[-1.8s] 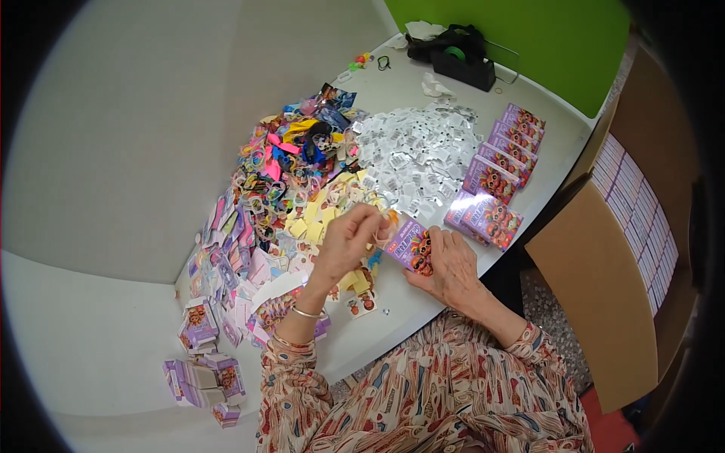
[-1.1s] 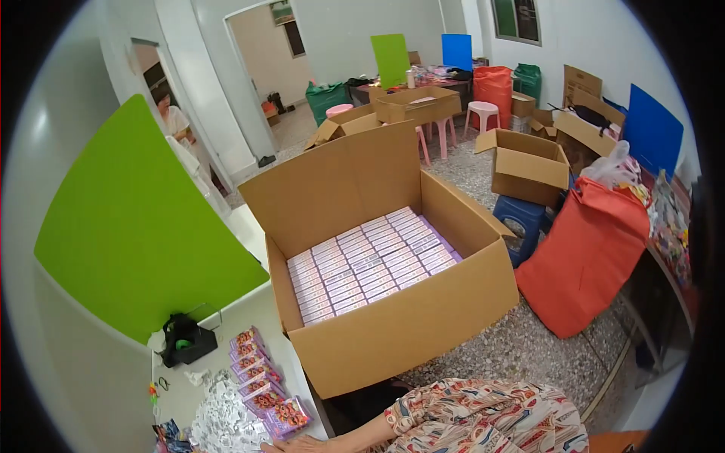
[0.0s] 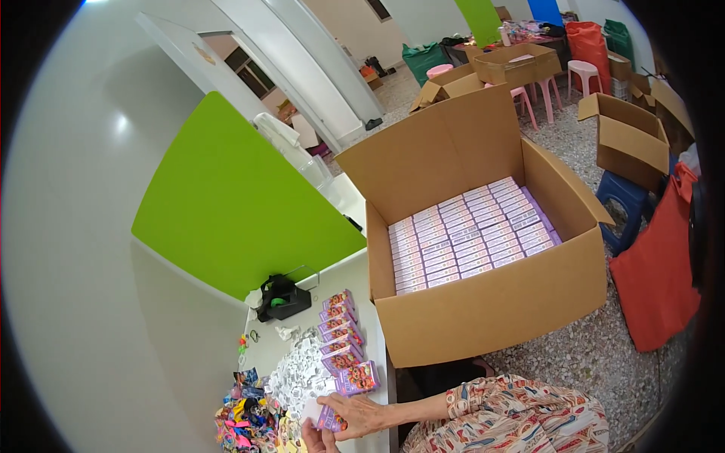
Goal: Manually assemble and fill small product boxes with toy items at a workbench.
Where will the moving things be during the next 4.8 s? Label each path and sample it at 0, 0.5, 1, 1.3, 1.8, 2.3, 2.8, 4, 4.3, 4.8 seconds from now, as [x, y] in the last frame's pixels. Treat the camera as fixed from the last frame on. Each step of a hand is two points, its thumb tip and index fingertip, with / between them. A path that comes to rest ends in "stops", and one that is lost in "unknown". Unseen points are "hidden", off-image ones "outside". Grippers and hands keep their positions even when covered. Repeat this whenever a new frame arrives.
purple toy box: [330, 418] [335, 417] [345, 419] [347, 420] [346, 420] [360, 409] [355, 378] [345, 374] stops
purple toy box: outside outside outside outside outside outside outside outside [314, 443] [317, 434]
left hand: [328, 432]/[312, 421] [333, 427]/[321, 417] [337, 422]/[336, 413] [341, 423]/[337, 414] [345, 428]/[331, 418] [347, 422]/[341, 412] [341, 390]/[341, 384] outside [317, 440]/[315, 442] [332, 444]/[313, 436]
right hand: [335, 436]/[318, 400] [345, 433]/[327, 400] [358, 431]/[337, 399] [363, 432]/[339, 400] [362, 429]/[340, 399] [360, 387]/[354, 356] [359, 374]/[362, 346] outside/[329, 431] outside/[320, 424] [352, 447]/[336, 410]

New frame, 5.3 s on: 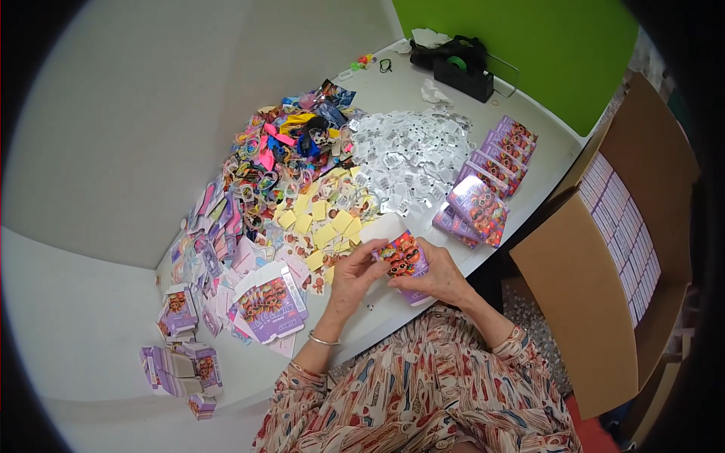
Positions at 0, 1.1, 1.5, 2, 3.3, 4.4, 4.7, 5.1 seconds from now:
purple toy box: [403, 260] [412, 267] [409, 272] [418, 276] stops
left hand: [385, 265]/[377, 234] [398, 264]/[398, 238] [388, 256]/[392, 243] [393, 268]/[397, 251] [394, 300]/[402, 275] [368, 232]/[371, 224] [395, 214]/[397, 197] [386, 198]/[385, 191]
right hand: [395, 283]/[403, 251] [405, 291]/[409, 261] [404, 299]/[409, 266] [400, 301]/[394, 266] [383, 304]/[398, 250] [409, 292]/[420, 249] stops

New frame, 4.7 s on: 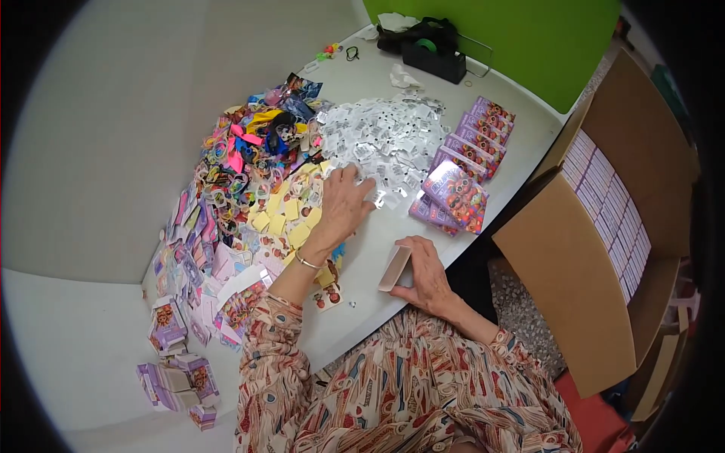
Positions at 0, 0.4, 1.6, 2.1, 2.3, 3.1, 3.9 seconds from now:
purple toy box: [398, 268] [395, 266] [388, 232] [387, 239] stops
small silver packet: hidden [363, 185] [353, 201] [353, 202] hidden hidden hidden
left hand: [372, 203]/[372, 186] [361, 187]/[359, 181] [351, 211]/[347, 211] [351, 212]/[350, 200] [374, 226]/[375, 212] [323, 219]/[314, 210] [278, 237]/[275, 227]
right hand: [391, 287]/[401, 243] [391, 286]/[400, 240] [387, 260]/[404, 217] [393, 266]/[406, 225] [389, 270]/[404, 230] [393, 272]/[410, 236] [389, 270]/[401, 232]

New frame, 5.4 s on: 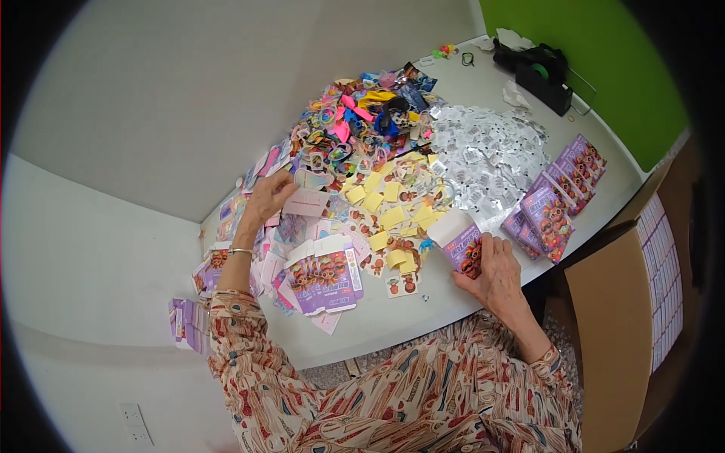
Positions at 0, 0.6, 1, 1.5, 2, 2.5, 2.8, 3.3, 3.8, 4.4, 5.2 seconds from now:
purple toy box: [463, 249] [467, 247] [457, 263] [453, 283] [466, 254] [471, 256] [471, 256] [467, 254] [467, 251] [472, 245] [477, 247]
pastel bottle-shaped card: [291, 172] [399, 177] [472, 221] [453, 242] [440, 240] hidden hidden hidden hidden hidden hidden
small orange toy in clear wrapper: hidden hidden hidden hidden hidden hidden hidden hidden [357, 137] [454, 221] hidden
left hand: [293, 188]/[287, 188] [371, 186]/[371, 183] [441, 238]/[446, 234] [446, 221]/[450, 215] [431, 238]/[432, 228] [360, 168]/[359, 163] [363, 161]/[356, 152] [374, 147]/[369, 147] [355, 138]/[353, 131] [444, 200]/[448, 192] [463, 215]/[467, 203]
right hand: [460, 277]/[484, 242] [462, 278]/[489, 239] [448, 293]/[462, 234] [462, 311]/[461, 259] [463, 280]/[487, 234] [465, 280]/[491, 241] [464, 280]/[490, 244] [461, 280]/[488, 243] [460, 279]/[487, 241] [464, 272]/[492, 241] [463, 273]/[498, 233]

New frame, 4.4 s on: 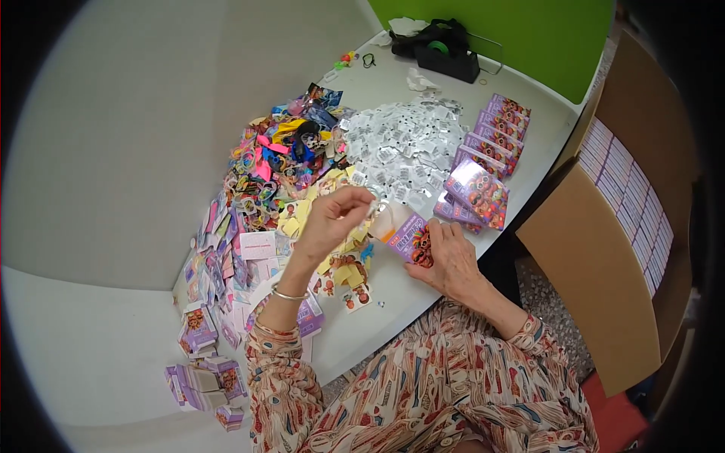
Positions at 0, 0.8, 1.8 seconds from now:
left hand: [366, 208]/[369, 199] [389, 216]/[389, 204] [401, 238]/[401, 227]
right hand: [413, 268]/[430, 230] [412, 270]/[434, 221] [412, 271]/[428, 212]

